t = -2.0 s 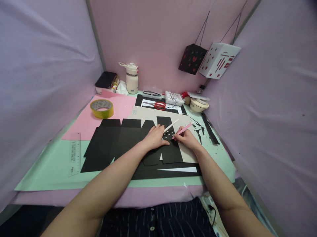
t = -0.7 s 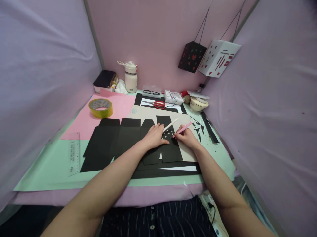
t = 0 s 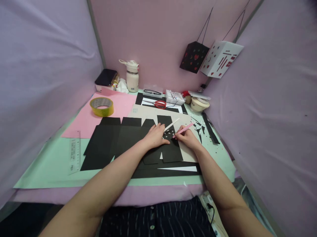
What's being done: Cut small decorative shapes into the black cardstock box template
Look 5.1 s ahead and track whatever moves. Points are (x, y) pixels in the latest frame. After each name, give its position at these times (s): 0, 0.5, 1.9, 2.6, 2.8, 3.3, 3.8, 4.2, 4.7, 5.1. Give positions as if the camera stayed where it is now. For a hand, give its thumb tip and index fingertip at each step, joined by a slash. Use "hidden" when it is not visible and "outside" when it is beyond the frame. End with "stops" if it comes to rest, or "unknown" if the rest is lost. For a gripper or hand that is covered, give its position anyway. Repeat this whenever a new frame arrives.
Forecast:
pink craft knife: (184, 129) (184, 129) (184, 129) (189, 122) (189, 122) (191, 126) (192, 136) stops
white pen: (171, 125) (171, 125) (171, 124) (159, 120) (158, 119) (157, 112) (158, 109) stops
left hand: (169, 143)/(166, 127) (169, 143)/(167, 126) (169, 143)/(166, 127) (163, 131)/(160, 126) (162, 129)/(159, 125) (161, 124)/(156, 123) stops
right hand: (176, 133)/(178, 135) (175, 134)/(178, 135) (176, 133)/(178, 134) (181, 119)/(181, 119) (177, 121)/(179, 119) (178, 124)/(181, 119) (184, 136)/(186, 138) stops

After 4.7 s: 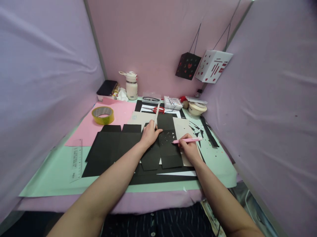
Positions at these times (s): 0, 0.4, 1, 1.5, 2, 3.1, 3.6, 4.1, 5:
black cardstock box template: (130, 146) (130, 146) (130, 146) (131, 146) (131, 146) (132, 149) (138, 151) stops
pink craft knife: (187, 140) (188, 140) (195, 140) (185, 138) (185, 136) (181, 128) (172, 133) stops
white pen: (157, 115) (157, 114) (155, 113) (152, 114) (151, 114) (166, 128) (162, 136) stops
left hand: (161, 130)/(156, 128) (160, 130)/(156, 127) (160, 129)/(155, 127) (160, 127)/(154, 126) (158, 126)/(153, 126) (166, 133)/(165, 136) (157, 116)/(151, 110) (137, 76)/(129, 75) (137, 87)/(127, 82)
right hand: (181, 140)/(183, 142) (181, 140)/(182, 142) (187, 136)/(187, 136) (173, 140)/(175, 135) (175, 136)/(177, 132) (173, 124)/(175, 123) (169, 133)/(168, 129) stops

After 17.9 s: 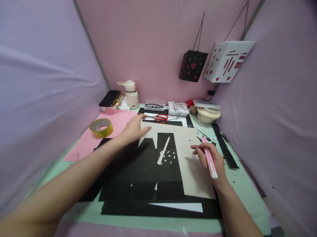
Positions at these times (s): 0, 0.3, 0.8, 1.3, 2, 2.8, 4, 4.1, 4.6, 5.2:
black cardstock box template: (133, 167) (127, 166) (121, 172) (119, 173) (127, 165) (133, 163) (132, 164) stops
pink craft knife: (209, 157) (200, 153) (185, 143) stops
white pen: (163, 151) (163, 151) (155, 137) (177, 150) (203, 146) (190, 148) (195, 152) (198, 152) (210, 158) (200, 156)
left hand: (150, 125)/(147, 117) (165, 161)/(157, 160) (152, 148)/(150, 157) (172, 176)/(166, 165) (169, 173)/(164, 150) (179, 187)/(173, 160) (177, 182)/(174, 171) (176, 182)/(174, 171) (179, 190)/(178, 178) (181, 198)/(181, 180)
right hand: (197, 149)/(199, 148) (193, 149)/(193, 146) (187, 140)/(183, 136) (176, 150)/(173, 143) (189, 146)/(190, 144) (179, 151)/(181, 152) (181, 154)/(182, 157) (182, 153)/(183, 155) (191, 151)/(191, 157) (183, 155)/(183, 158)

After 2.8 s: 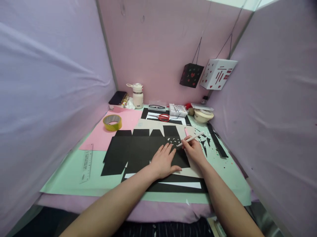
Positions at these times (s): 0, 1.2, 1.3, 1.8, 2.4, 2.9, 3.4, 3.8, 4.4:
white pen: (190, 139) (194, 142) (197, 142) (207, 146) (199, 145) (202, 145) (191, 146) (196, 147) (190, 146)
left hand: (182, 169)/(176, 150) (180, 166)/(177, 158) (180, 166)/(178, 158) (183, 170)/(181, 163) (184, 177)/(183, 165) stops
right hand: (183, 140)/(183, 142) (183, 143)/(185, 146) (185, 142)/(185, 144) (192, 141)/(191, 145) (185, 144)/(185, 146) (188, 142)/(190, 145) (182, 146)/(183, 149) (185, 143)/(184, 145) (181, 146)/(183, 148)

